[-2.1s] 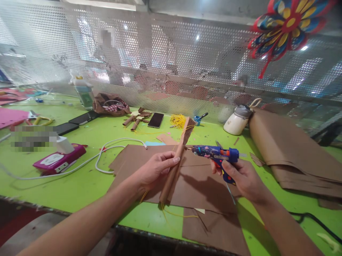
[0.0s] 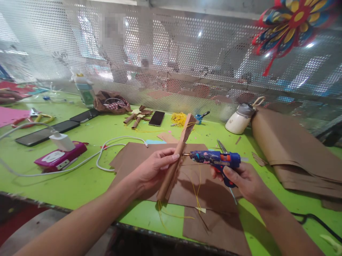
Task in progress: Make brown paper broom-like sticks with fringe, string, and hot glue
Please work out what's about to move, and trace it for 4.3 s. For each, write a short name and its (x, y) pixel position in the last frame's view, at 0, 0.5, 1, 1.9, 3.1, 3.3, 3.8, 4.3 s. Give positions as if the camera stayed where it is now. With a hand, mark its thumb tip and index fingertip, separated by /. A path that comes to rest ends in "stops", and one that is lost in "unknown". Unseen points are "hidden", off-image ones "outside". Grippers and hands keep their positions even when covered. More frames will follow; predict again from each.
blue hot glue gun: (217, 160) (217, 160) (219, 159) (220, 158) (215, 165) (218, 162) (214, 169) (214, 170)
right hand: (222, 169)/(214, 175) (223, 170)/(215, 177) (223, 170)/(217, 178) (223, 170)/(219, 177) (220, 177)/(215, 181) (220, 174)/(216, 178) (218, 181)/(214, 183) (217, 181)/(213, 181)

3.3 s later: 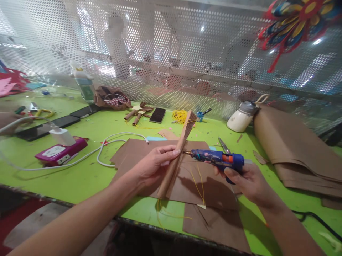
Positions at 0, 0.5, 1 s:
blue hot glue gun: (220, 159) (216, 166) (215, 167)
right hand: (222, 171)/(217, 175) (219, 178)/(215, 180) (218, 178)/(214, 178)

